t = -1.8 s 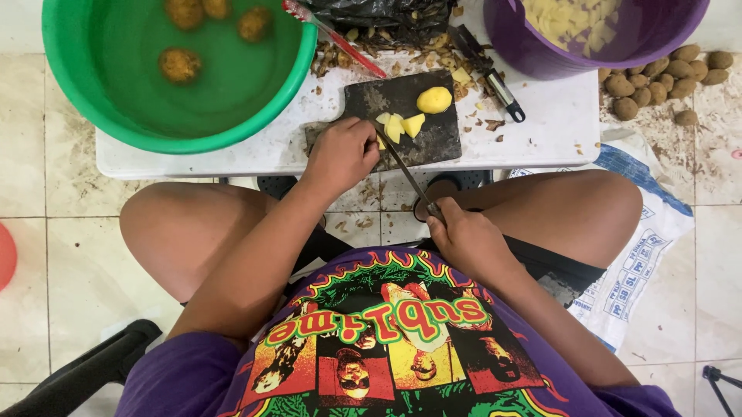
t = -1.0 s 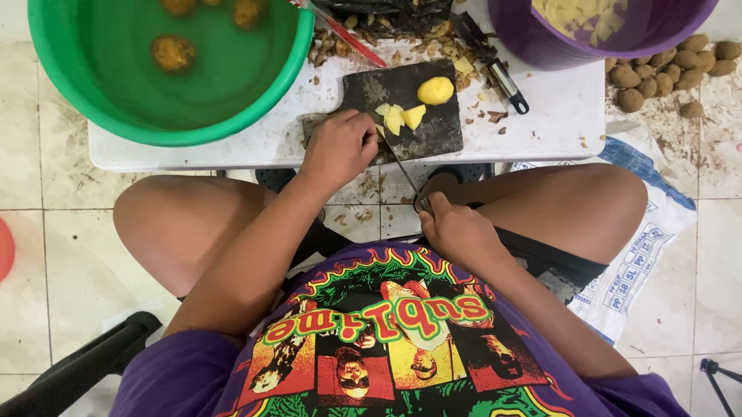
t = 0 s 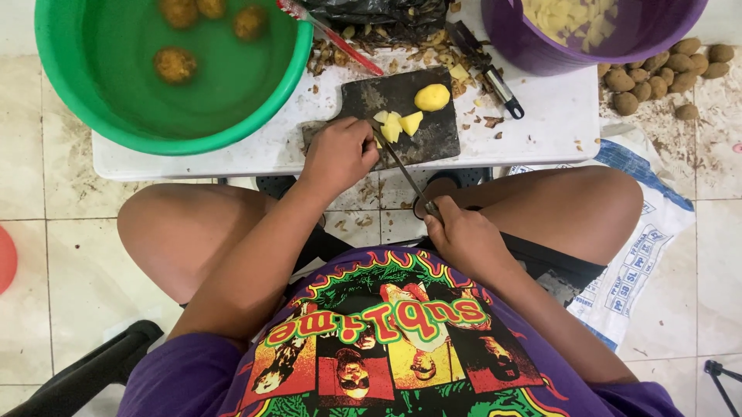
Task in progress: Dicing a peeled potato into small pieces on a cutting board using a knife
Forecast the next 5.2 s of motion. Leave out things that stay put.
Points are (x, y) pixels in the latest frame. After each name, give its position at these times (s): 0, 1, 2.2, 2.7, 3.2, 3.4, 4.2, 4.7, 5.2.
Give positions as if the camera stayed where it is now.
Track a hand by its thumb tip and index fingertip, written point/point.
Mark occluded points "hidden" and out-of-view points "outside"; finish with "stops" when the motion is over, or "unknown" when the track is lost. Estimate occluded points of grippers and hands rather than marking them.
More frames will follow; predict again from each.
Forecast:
left hand: (370, 140)/(367, 140) (369, 137)/(367, 143) (371, 140)/(378, 123) (374, 146)/(375, 127) (365, 139)/(364, 134) (364, 139)/(363, 135) (363, 139)/(362, 136) (366, 141)/(363, 135) (364, 142)/(370, 135)
right hand: (430, 221)/(437, 211) (424, 219)/(431, 210) (425, 221)/(435, 215) (428, 219)/(437, 212) (427, 217)/(433, 206) (424, 215)/(431, 204) (418, 211)/(426, 203) (421, 219)/(431, 214) (426, 224)/(437, 213)

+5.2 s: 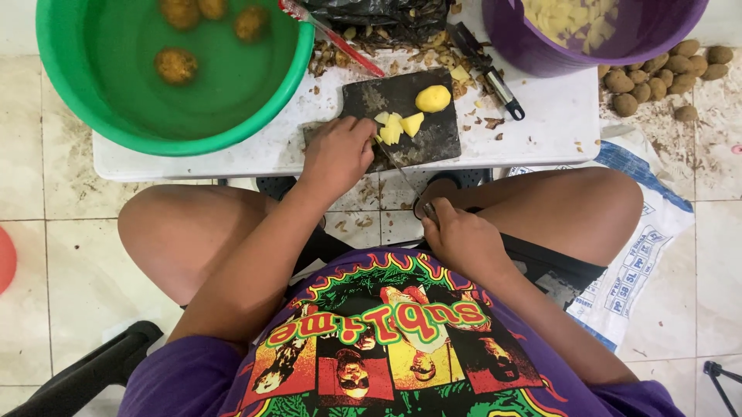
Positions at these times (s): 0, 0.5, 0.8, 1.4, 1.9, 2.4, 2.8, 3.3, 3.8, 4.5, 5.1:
right hand: (427, 225)/(438, 214) (430, 219)/(439, 206) (421, 214)/(427, 203) (419, 214)/(425, 203) (424, 222)/(433, 211) (420, 217)/(426, 206) (422, 221)/(429, 212) (428, 223)/(436, 214) (423, 217)/(430, 208) (421, 221)/(429, 214) (426, 221)/(433, 215)

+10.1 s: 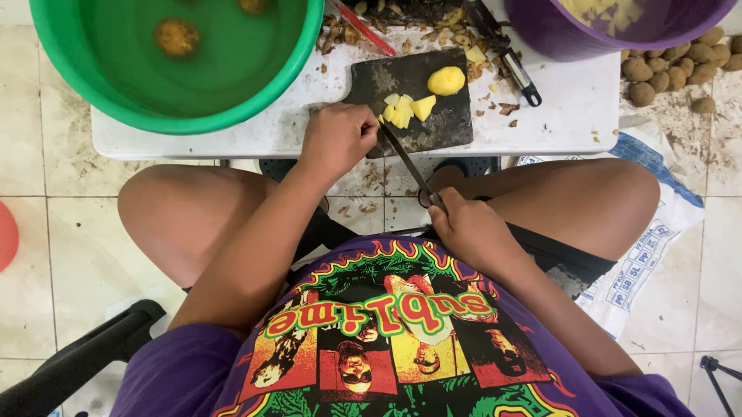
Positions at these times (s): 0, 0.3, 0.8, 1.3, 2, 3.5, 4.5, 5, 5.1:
kitchen knife: (414, 170) (413, 171) (410, 163) (409, 165) (430, 180) (442, 146) (432, 160) (433, 160) (433, 154)
left hand: (372, 125)/(369, 133) (371, 124)/(369, 132) (371, 124)/(370, 130) (370, 125)/(369, 131) (376, 127)/(378, 127) (379, 124)/(382, 101) (378, 133)/(397, 97) stops
right hand: (433, 211)/(441, 203) (434, 213)/(442, 205) (432, 211)/(439, 200) (430, 208)/(437, 201) (455, 220)/(458, 211) (451, 197)/(459, 182) (452, 204)/(456, 187) stops

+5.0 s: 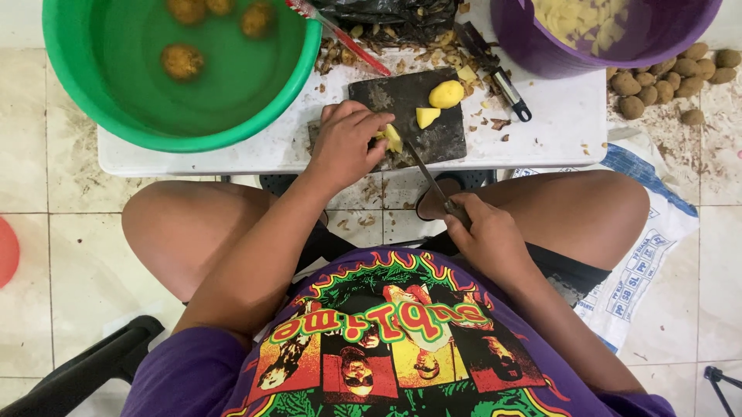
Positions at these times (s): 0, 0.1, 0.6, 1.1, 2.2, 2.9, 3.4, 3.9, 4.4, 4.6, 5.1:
kitchen knife: (428, 175) (428, 169) (417, 168) (409, 171) stops
diced potato pieces: (390, 138) (389, 138) (385, 136) (388, 135) (396, 134) (395, 140) (395, 136) (395, 137) (395, 138) (395, 138) (403, 132)
left hand: (381, 140)/(391, 120) (379, 139)/(390, 119) (376, 149)/(390, 111) (377, 140)/(387, 114) (373, 147)/(372, 136) (374, 141)/(371, 131) (378, 135)/(376, 132) (382, 148)/(382, 130) (384, 152)/(385, 130) (385, 151)/(389, 125) (412, 136)/(411, 109)
right hand: (448, 217)/(451, 200) (451, 216)/(453, 199) (438, 207)/(432, 195) (423, 197)/(416, 187) (433, 192)/(424, 184) (429, 200)/(422, 189) stops

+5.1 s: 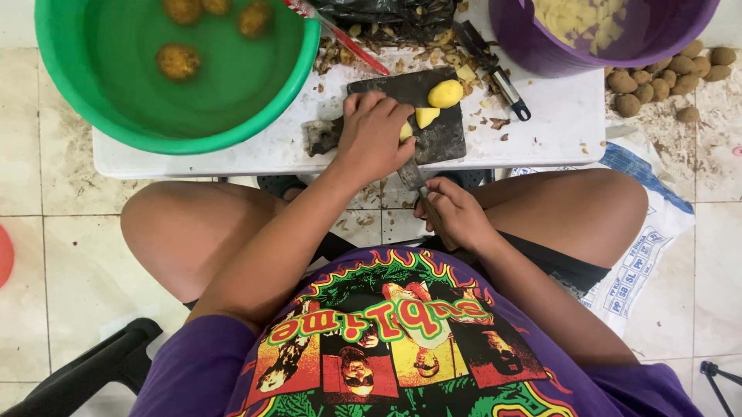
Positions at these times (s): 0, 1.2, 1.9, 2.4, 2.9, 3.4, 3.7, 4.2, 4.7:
kitchen knife: (412, 175) (411, 172) (413, 172) (412, 173) (417, 173) (611, 41) (637, 9) (627, 19) (523, 73)
diced potato pieces: (405, 132) (397, 149) (397, 137) (402, 141) (402, 136) outside outside hidden hidden
left hand: (414, 137)/(412, 109) (404, 140)/(405, 136) (378, 149)/(380, 139) (395, 153)/(390, 149) (389, 122)/(383, 119) (380, 101)/(377, 102) (376, 100)/(374, 103) (412, 127)/(414, 107) (419, 130)/(427, 112)
right hand: (431, 195)/(418, 189) (433, 194)/(419, 188) (435, 194)/(423, 187) (434, 194)/(422, 187) (438, 194)/(424, 188) (604, 115)/(605, 91) (632, 78)/(650, 54) (599, 113)/(614, 82) (529, 143)/(539, 117)

